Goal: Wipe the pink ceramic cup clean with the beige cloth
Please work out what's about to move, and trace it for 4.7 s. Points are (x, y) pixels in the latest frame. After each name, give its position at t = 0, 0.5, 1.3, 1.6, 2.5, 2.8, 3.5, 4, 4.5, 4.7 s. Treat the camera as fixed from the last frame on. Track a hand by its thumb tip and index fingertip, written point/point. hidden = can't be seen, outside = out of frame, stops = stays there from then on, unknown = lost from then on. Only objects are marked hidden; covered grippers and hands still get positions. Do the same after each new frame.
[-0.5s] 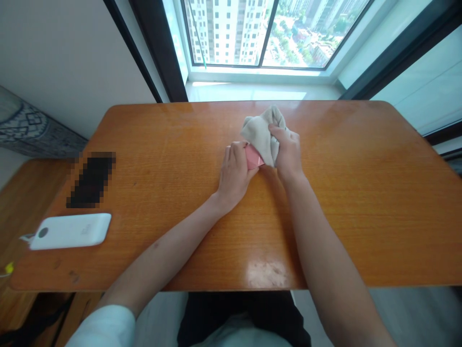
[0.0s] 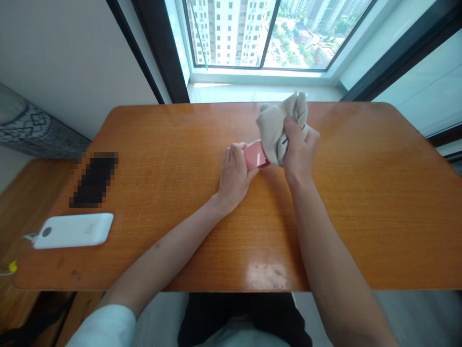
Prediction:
pink ceramic cup: (256, 155) (253, 157) (251, 163) (256, 172) (256, 169) (257, 172) (254, 156) stops
beige cloth: (279, 127) (264, 136) (262, 139) (249, 139) (257, 137) (252, 139) (271, 137) (246, 139) (274, 136) (278, 140)
right hand: (284, 118)/(279, 140) (273, 124)/(272, 144) (265, 132)/(282, 153) (255, 134)/(267, 152) (260, 137)/(262, 150) (257, 137)/(260, 152) (281, 130)/(276, 149) (243, 139)/(247, 146) (289, 122)/(273, 137) (292, 125)/(276, 142)

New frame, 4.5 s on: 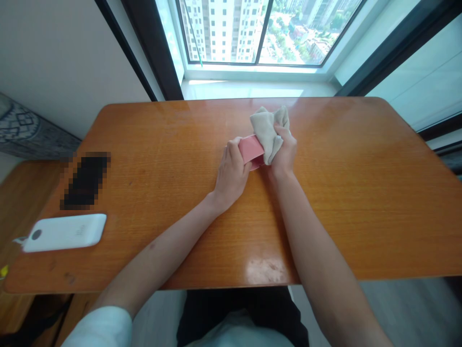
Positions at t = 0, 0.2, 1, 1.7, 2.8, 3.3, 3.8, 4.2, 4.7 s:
pink ceramic cup: (250, 151) (251, 151) (250, 151) (249, 151) (252, 149) (250, 149) (242, 148) (235, 147) (239, 149)
beige cloth: (269, 132) (272, 136) (248, 134) (268, 134) (279, 135) (277, 136) (237, 138) (249, 133) (256, 135)
left hand: (245, 159)/(245, 142) (243, 157)/(243, 142) (248, 157)/(246, 141) (244, 159)/(246, 141) (245, 157)/(243, 142) (245, 161)/(241, 137) (244, 151)/(236, 139) (233, 150)/(233, 135) (234, 150)/(235, 135)
right hand: (283, 118)/(268, 133) (286, 121)/(271, 138) (254, 129)/(253, 145) (285, 119)/(273, 140) (294, 122)/(279, 141) (293, 121)/(278, 143) (244, 139)/(232, 118) (251, 126)/(245, 127) (259, 126)/(251, 128)

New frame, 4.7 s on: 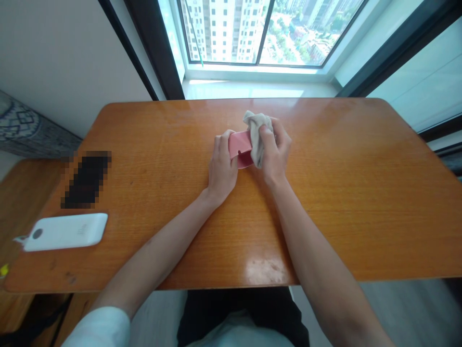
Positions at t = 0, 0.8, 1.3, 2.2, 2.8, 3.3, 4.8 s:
pink ceramic cup: (240, 148) (249, 149) (250, 170) (229, 144) (238, 143) (239, 151) (244, 155)
beige cloth: (258, 135) (272, 137) (245, 142) (249, 138) (258, 146) (261, 147) (257, 205)
left hand: (235, 150)/(237, 134) (240, 156)/(241, 137) (245, 159)/(244, 145) (223, 143)/(226, 142) (241, 153)/(225, 143) (231, 143)/(233, 134) (239, 226)/(239, 219)
right hand: (262, 126)/(253, 128) (277, 129)/(267, 131) (242, 139)/(239, 133) (253, 142)/(251, 127) (249, 146)/(250, 139) (255, 147)/(255, 133) (270, 231)/(279, 205)

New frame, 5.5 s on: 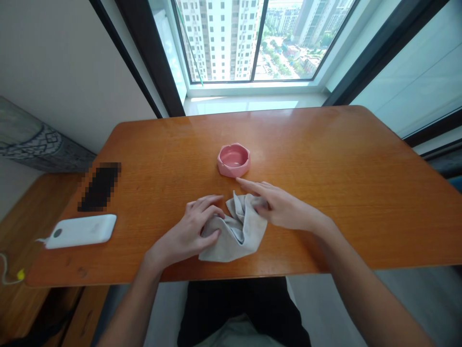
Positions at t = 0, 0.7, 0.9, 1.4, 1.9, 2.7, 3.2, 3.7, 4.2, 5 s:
beige cloth: (236, 229) (242, 270) (239, 266) (240, 264) (251, 253) (261, 247) (268, 269) (231, 211) stops
left hand: (216, 230)/(223, 222) (197, 249)/(201, 250) (188, 259)/(195, 264) (200, 244)/(210, 241) (213, 230)/(216, 229) (217, 222)/(213, 223) (187, 246)/(180, 239) (225, 209)/(226, 190) (222, 220)/(216, 192) (191, 172)/(191, 159)
right hand: (259, 205)/(238, 180) (295, 290)/(290, 291) (289, 268)/(281, 267) (294, 266)/(283, 264) (310, 259)/(302, 256) (316, 242)/(312, 241) unknown

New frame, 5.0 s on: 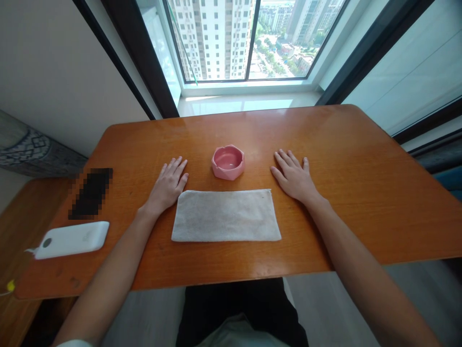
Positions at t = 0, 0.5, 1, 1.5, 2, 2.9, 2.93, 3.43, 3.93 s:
beige cloth: (227, 216) (227, 216) (216, 235) (245, 218) (244, 213) (241, 208) stops
left hand: (186, 174)/(186, 162) (186, 175)/(187, 162) (187, 175)/(187, 162) (187, 175)/(187, 162) (187, 175)/(187, 162) (195, 151)/(193, 144) (197, 148)/(194, 140) (200, 148)/(197, 138) (200, 148)/(197, 139)
right hand: (274, 167)/(275, 154) (165, 269)/(176, 228) (186, 285)/(179, 279) (272, 212)/(270, 211) (220, 227)/(222, 199) (262, 144)/(267, 134) (260, 145)/(265, 134) (260, 146)/(264, 136) unknown

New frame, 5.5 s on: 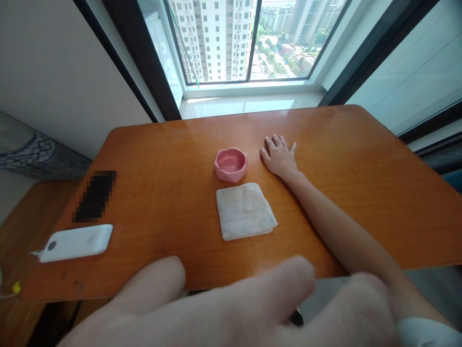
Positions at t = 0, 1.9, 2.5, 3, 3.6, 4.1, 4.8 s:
beige cloth: (244, 211) (244, 211) (156, 188) (151, 190) stops
right hand: (262, 149)/(264, 140) (264, 127)/(266, 114) (264, 139)/(263, 133) (262, 140)/(264, 132) (229, 167)/(222, 154) (230, 166)/(232, 146) (230, 165)/(231, 147)

